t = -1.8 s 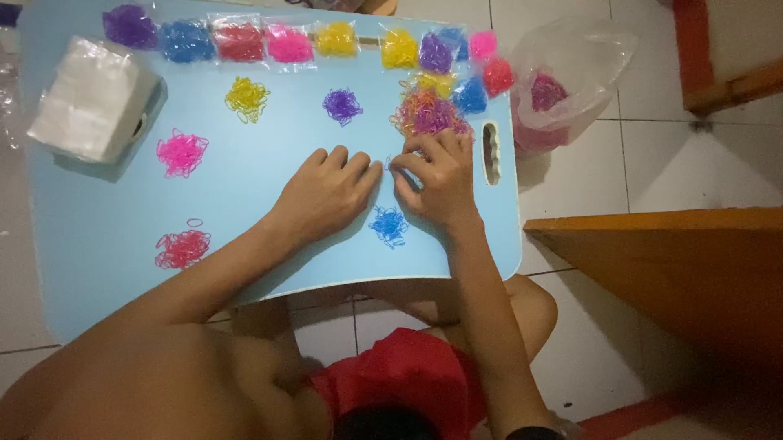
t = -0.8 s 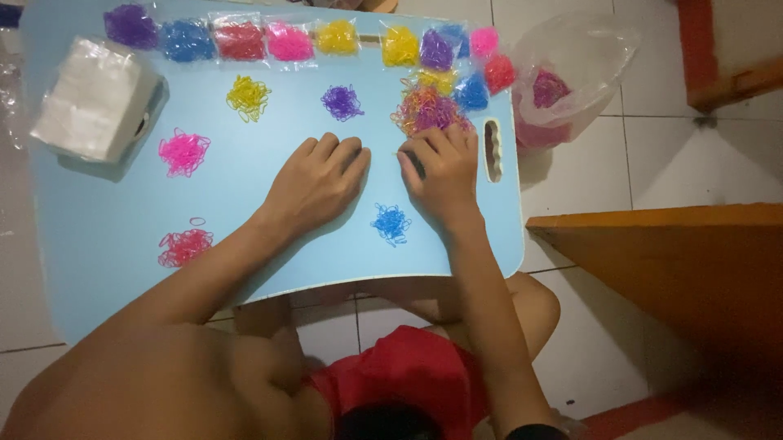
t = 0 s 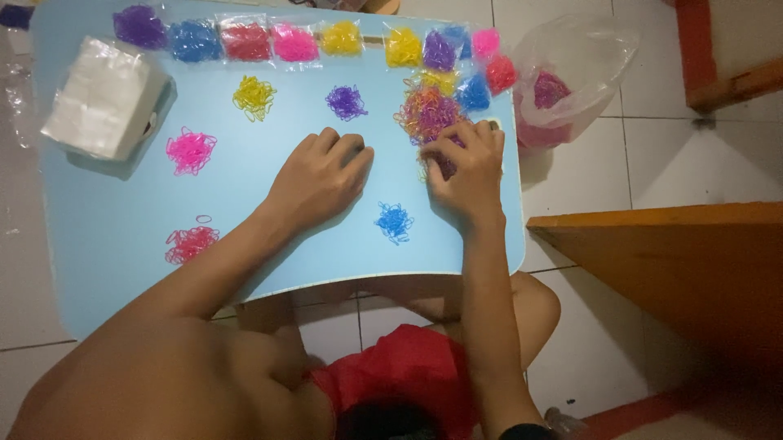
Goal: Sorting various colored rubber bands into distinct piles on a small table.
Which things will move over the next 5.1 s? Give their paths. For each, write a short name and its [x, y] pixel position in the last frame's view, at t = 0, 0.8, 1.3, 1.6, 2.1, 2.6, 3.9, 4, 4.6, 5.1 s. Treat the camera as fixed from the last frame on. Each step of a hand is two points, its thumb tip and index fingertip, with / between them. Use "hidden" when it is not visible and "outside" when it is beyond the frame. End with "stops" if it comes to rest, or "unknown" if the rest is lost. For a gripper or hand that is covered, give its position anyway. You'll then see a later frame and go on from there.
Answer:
right hand: [428, 157]/[423, 155] [452, 173]/[461, 144] [450, 173]/[461, 155] [460, 155]/[459, 147] [465, 149]/[467, 131] [461, 152]/[458, 134] [478, 148]/[474, 146] [473, 148]/[470, 144] [466, 160]/[467, 161] [466, 156]/[465, 156]

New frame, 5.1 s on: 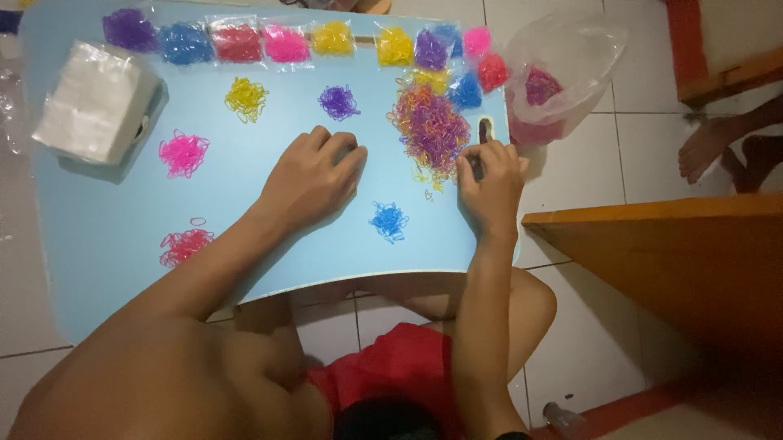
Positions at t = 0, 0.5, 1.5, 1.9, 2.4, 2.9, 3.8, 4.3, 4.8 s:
right hand: [460, 156]/[460, 156] [439, 160]/[440, 161] [377, 243]/[385, 207] [378, 228]/[388, 195] [379, 223]/[384, 204] [356, 215]/[386, 180] [381, 230]/[401, 190] [410, 209]/[410, 199] [474, 185]/[474, 177]

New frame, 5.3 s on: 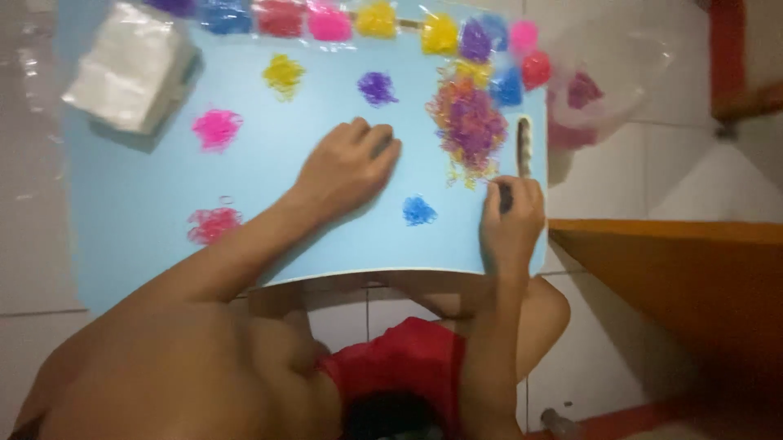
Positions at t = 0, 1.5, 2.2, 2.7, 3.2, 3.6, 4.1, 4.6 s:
single red rubber band: hidden [487, 165] [389, 149] [220, 200] [230, 200] [239, 201] stops
left hand: [388, 150]/[387, 148] [383, 183]/[389, 177] [384, 154]/[387, 139] [207, 216]/[206, 198] [307, 239]/[320, 215] [399, 195]/[405, 171] stops
right hand: [492, 186]/[495, 186] [492, 165]/[487, 163] [391, 147]/[391, 152] [467, 98]/[465, 89] [472, 114]/[467, 104] [444, 121]/[442, 116] [466, 105]/[466, 100] [462, 98]/[465, 88]

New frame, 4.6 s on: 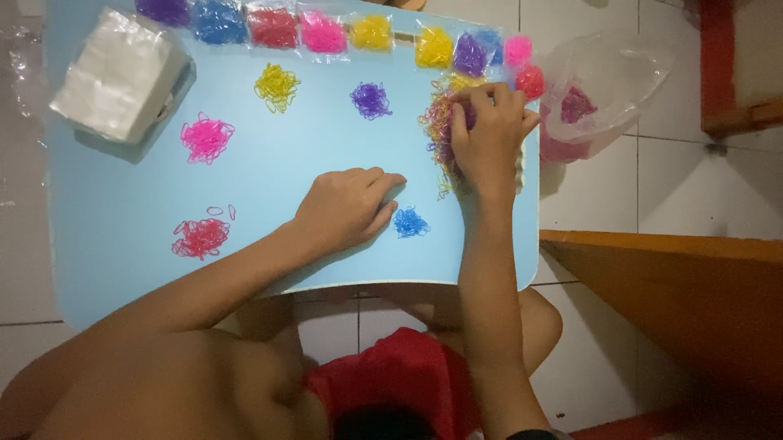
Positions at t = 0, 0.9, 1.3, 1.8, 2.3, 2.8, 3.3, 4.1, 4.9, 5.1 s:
single pink rubber band: hidden [398, 154] [390, 158] [216, 126] hidden hidden hidden hidden hidden hidden
left hand: [389, 199]/[397, 178] [384, 175]/[391, 159] [381, 163]/[386, 158] [197, 125]/[197, 123] [225, 123]/[237, 100] [355, 198]/[360, 175] [359, 199]/[361, 177] [360, 155]/[360, 153] [355, 181]/[362, 167] [364, 201]/[372, 180]
right hand: [454, 106]/[457, 95] [398, 149]/[398, 151] [389, 151]/[386, 154] [359, 179]/[351, 175] [373, 162]/[371, 160] [450, 110]/[455, 103] [419, 112]/[420, 113] [372, 153]/[372, 155] [433, 142]/[428, 132] [433, 143]/[428, 138]

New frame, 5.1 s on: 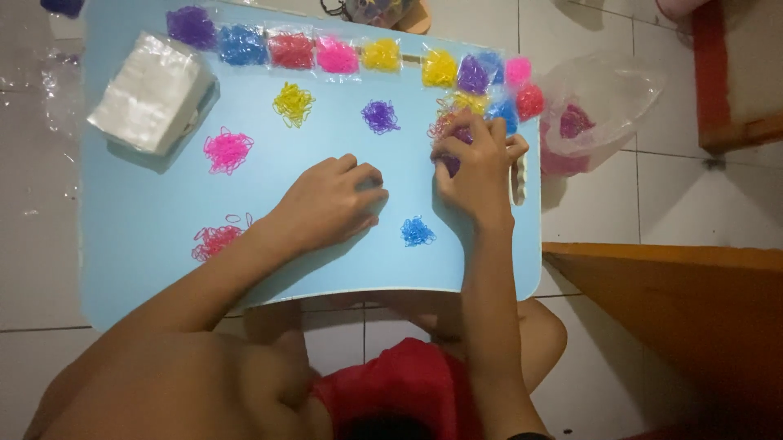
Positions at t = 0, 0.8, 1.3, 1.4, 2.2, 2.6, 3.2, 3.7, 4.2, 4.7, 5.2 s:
single pink rubber band: hidden [404, 138] [382, 163] [381, 163] [379, 163] [375, 165] hidden hidden hidden hidden hidden
left hand: [373, 214]/[380, 194] [370, 211]/[378, 194] [376, 172]/[373, 158] [371, 171]/[372, 163] [367, 163]/[362, 164] [365, 163]/[362, 163] [368, 177]/[366, 168] [394, 224]/[394, 203] [401, 284]/[429, 239] [406, 279]/[429, 229] [401, 238]/[414, 198]
right hand: [439, 159]/[434, 155] [407, 144]/[400, 135] [384, 167]/[380, 156] [384, 168]/[380, 159] [387, 161]/[387, 166] [435, 135]/[448, 126] [393, 132]/[389, 124] [483, 168]/[477, 165] [487, 212]/[486, 205] [475, 208]/[479, 200] [498, 201]/[492, 196]

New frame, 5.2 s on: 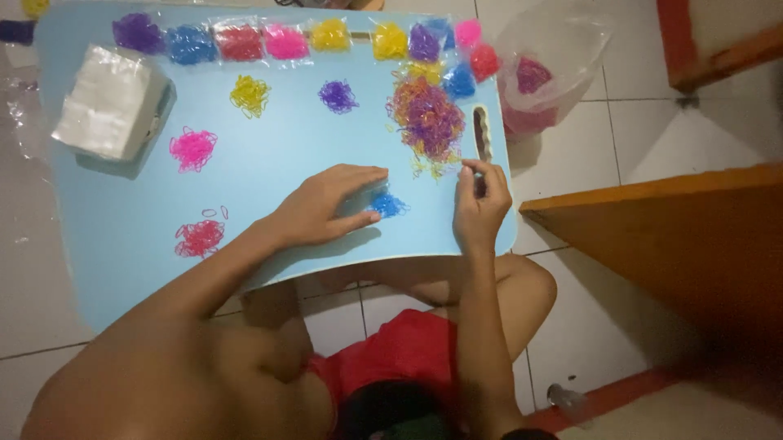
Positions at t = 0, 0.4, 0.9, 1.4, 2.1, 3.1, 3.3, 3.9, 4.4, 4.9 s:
left hand: [374, 218]/[383, 178] [368, 198]/[377, 169] [352, 177]/[365, 151] [389, 17]/[411, 4] [446, 85]/[443, 88] [365, 243]/[360, 224] [362, 234]/[358, 218] [361, 198]/[361, 172] [364, 188]/[353, 156] [362, 186]/[352, 157]
right hand: [465, 170]/[460, 166] [522, 177]/[529, 168] [490, 275]/[493, 276] [496, 266]/[500, 266] [500, 245]/[507, 242] [515, 143]/[520, 129] [442, 104]/[434, 96] [423, 107]/[424, 105] stops

